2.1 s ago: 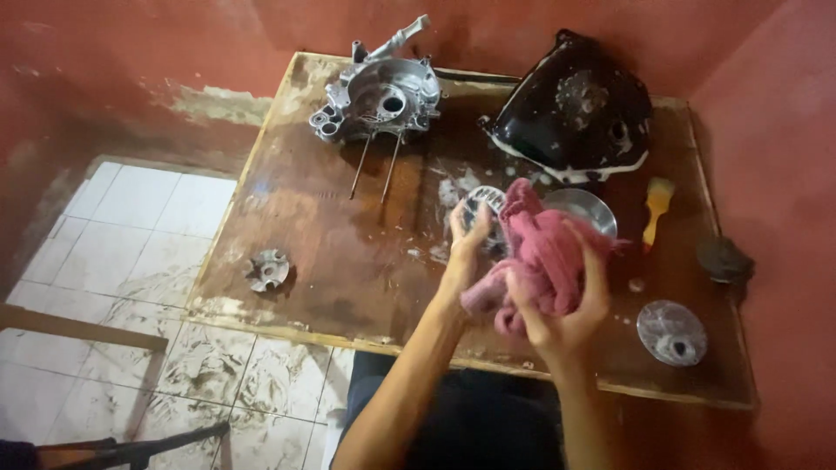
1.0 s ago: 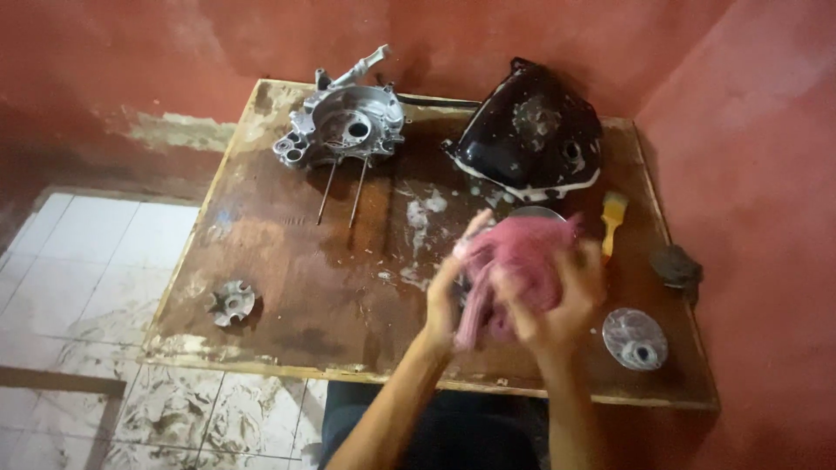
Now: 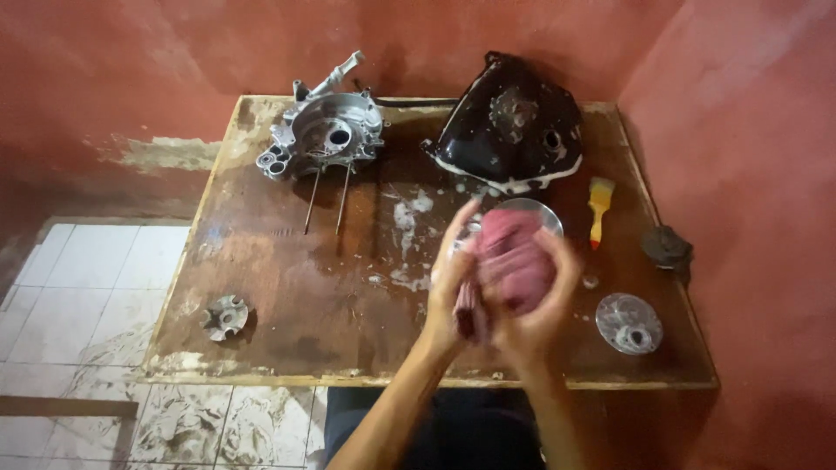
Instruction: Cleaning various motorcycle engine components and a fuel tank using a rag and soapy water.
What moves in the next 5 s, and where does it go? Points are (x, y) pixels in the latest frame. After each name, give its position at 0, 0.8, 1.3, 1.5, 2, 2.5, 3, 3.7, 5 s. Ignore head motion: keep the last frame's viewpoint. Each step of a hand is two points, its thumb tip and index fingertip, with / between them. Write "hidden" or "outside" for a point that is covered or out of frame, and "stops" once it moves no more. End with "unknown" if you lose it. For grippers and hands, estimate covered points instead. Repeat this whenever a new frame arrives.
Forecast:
pink rag: (509, 264) (501, 283) (519, 263) (502, 322) (530, 262) (484, 317) (511, 273) (506, 298) (526, 290)
finned silver pulley disc: (470, 245) (460, 252) (465, 257) (456, 252) (471, 269) (484, 252) (456, 277) (460, 255) (448, 263)
left hand: (463, 238)/(472, 199) (454, 248)/(468, 210) (483, 253)/(465, 213) (450, 244)/(455, 206) (452, 240)/(488, 209) (491, 252)/(495, 217) (444, 244)/(473, 221) (435, 240)/(466, 209) (401, 235)/(439, 203)
right hand: (476, 284)/(533, 241) (499, 295)/(522, 265) (505, 271)/(526, 235) (525, 269)/(532, 249) (461, 349)/(481, 303) (524, 272)/(525, 258) (495, 277)/(522, 252) (502, 310)/(527, 278) (513, 309)/(517, 303)

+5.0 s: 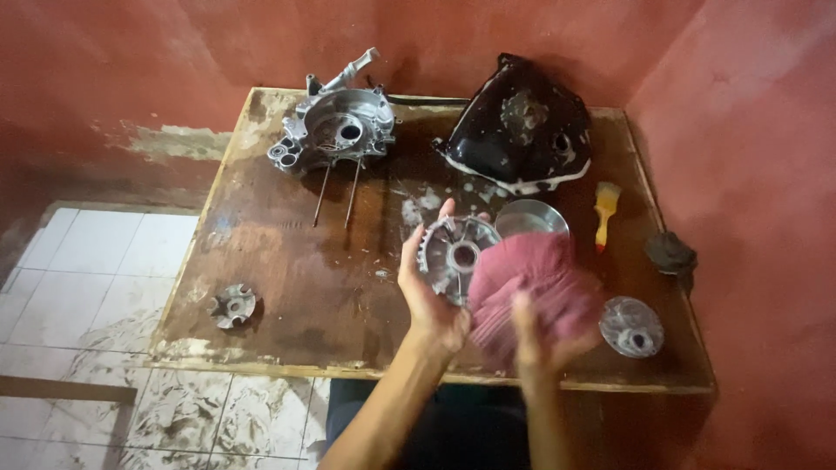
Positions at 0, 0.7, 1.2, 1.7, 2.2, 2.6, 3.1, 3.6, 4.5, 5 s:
pink rag: (532, 290) (528, 327) (548, 283) (489, 296) (524, 263) (485, 268) (478, 330) (478, 361) (460, 370) (582, 418)
finned silver pulley disc: (460, 257) (460, 260) (471, 252) (480, 252) (474, 266) (448, 260) (417, 271) (276, 264) (243, 246) (229, 245)
left hand: (415, 228)/(452, 198) (415, 224)/(454, 211) (474, 252)/(461, 227) (430, 232)/(476, 217) (438, 235)/(487, 226) (413, 222)/(465, 205) (404, 258)/(401, 230) (257, 244)/(253, 243) (244, 234)/(215, 228) (514, 299)/(516, 293)
right hand: (518, 309)/(523, 303) (540, 317)/(549, 303) (528, 291)/(594, 265) (480, 304)/(514, 280) (488, 275)/(519, 256) (497, 251)/(521, 241) (464, 334)/(481, 319) (469, 367)/(484, 366) (460, 381)/(467, 346) (581, 420)/(613, 400)

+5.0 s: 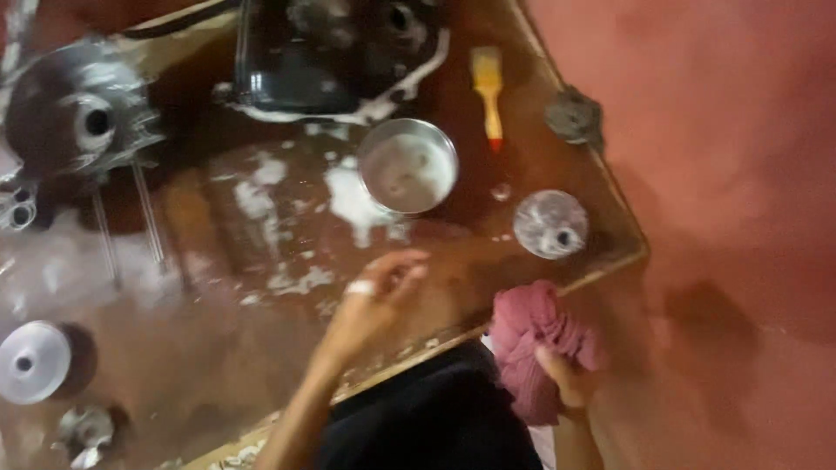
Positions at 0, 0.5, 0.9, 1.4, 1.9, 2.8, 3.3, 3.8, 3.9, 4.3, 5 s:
pink rag: (539, 346) (603, 361) (599, 351) (592, 344) (535, 315) (330, 344) (323, 362) (346, 352) (360, 333) (342, 401) (326, 424)
round metal cover with port: (550, 225) (553, 227) (552, 218) (545, 217) (454, 245) (282, 299) (293, 289) (290, 322) (301, 321) (318, 302) (301, 304)
left hand: (422, 276)/(424, 259) (573, 269)/(582, 207) (571, 249)/(591, 192) (563, 243)/(562, 184) (402, 218)/(447, 174) (225, 344)/(236, 241) (198, 341)/(244, 236) (220, 373)/(245, 262) (233, 370)/(250, 254) (232, 356)/(268, 243) (194, 342)/(243, 242)
right hand: (540, 349)/(564, 313) (599, 357)/(616, 337) (601, 345)/(628, 325) (592, 343)/(617, 321) (527, 317)/(555, 296) (325, 354)/(334, 316) (322, 380)/(335, 339) (338, 373)/(352, 329) (351, 354)/(367, 317) (348, 392)/(370, 362) (334, 410)/(347, 376)

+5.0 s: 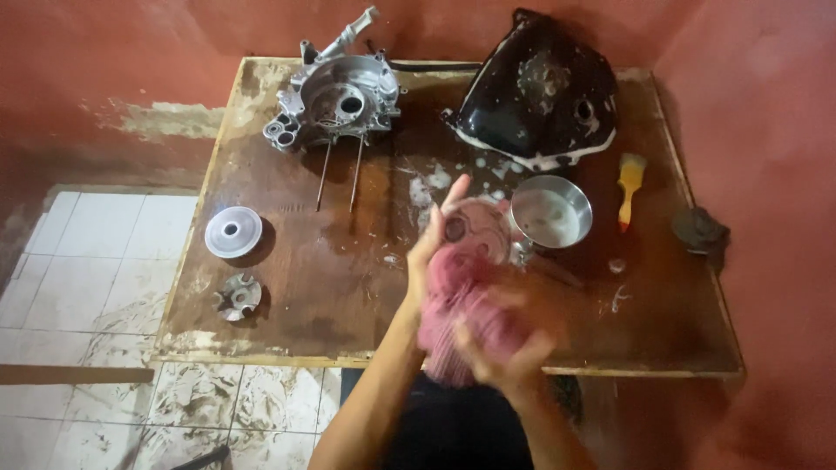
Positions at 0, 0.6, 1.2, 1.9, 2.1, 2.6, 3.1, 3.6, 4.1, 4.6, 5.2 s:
pink rag: (466, 313) (522, 249) (540, 239) (544, 249) (525, 282) (549, 276) (535, 252) (496, 269) (496, 270) (567, 240) (554, 242)
round metal cover with port: (473, 236) (464, 229) (476, 251) (467, 255) (477, 260) (476, 239) (469, 225) (476, 210) (482, 213) (465, 246) (468, 251)
left hand: (430, 212)/(466, 178) (472, 231)/(478, 183) (483, 230)/(493, 193) (460, 228)/(474, 183) (475, 227)/(497, 199) (451, 216)/(474, 202) (448, 240)/(472, 226) (432, 205)/(468, 171) (445, 216)/(482, 184) (450, 237)/(469, 187) (436, 234)/(471, 190)
right hand: (476, 307)/(496, 286) (485, 258)/(533, 219) (495, 262)/(535, 228) (514, 249)/(544, 236) (492, 293)/(541, 282) (523, 282)/(550, 257) (512, 261)/(541, 241) (509, 251)/(527, 236) (516, 251)/(533, 226) (543, 253)/(537, 262) (529, 258)/(533, 231)

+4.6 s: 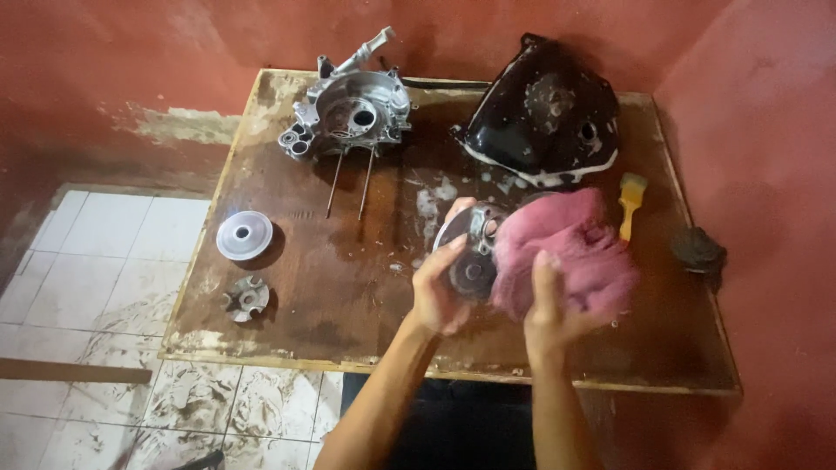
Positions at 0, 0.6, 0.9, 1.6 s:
pink rag: (564, 255) (553, 256) (517, 283) (529, 287)
left hand: (458, 242)/(475, 198) (444, 238)/(477, 201) (437, 229)/(479, 189) (418, 222)/(468, 191)
right hand: (540, 266)/(534, 275) (528, 270)/(532, 245) (523, 275)/(533, 256) (535, 268)/(544, 258)

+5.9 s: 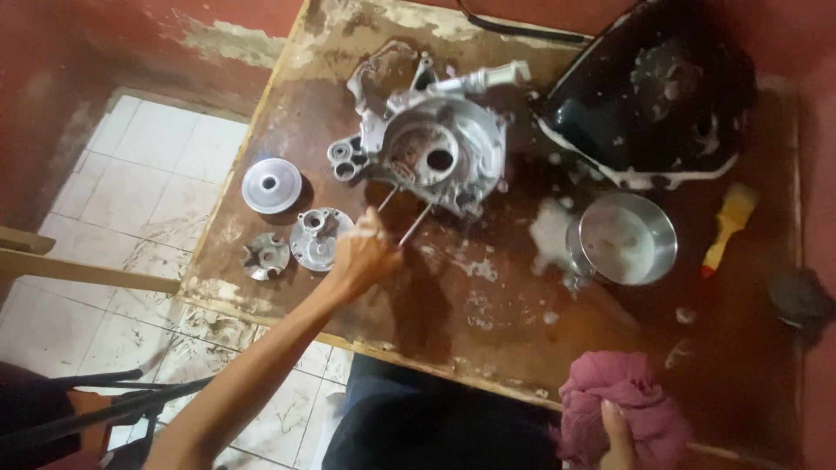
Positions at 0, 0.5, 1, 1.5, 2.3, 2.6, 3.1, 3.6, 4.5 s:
pink rag: hidden (623, 440) (636, 452) (800, 359) (737, 193) (648, 145) (604, 95) (707, 363) (542, 263)
silver crankcase half with studs: (431, 150) (469, 265) (469, 263) (486, 258) (486, 258) (486, 258) (486, 258) (479, 242) (483, 264)
black fuel tank: (653, 94) (653, 94) (653, 94) (642, 111) (644, 95) (543, 67) (457, 40) stops
left hand: (395, 238)/(370, 219) (375, 310)/(367, 280) (417, 311)/(421, 260) (550, 100)/(518, 80) (569, 117)/(542, 124) (478, 104)/(448, 103) (407, 127)/(376, 90) (477, 216)/(493, 169) (476, 228)/(478, 189)

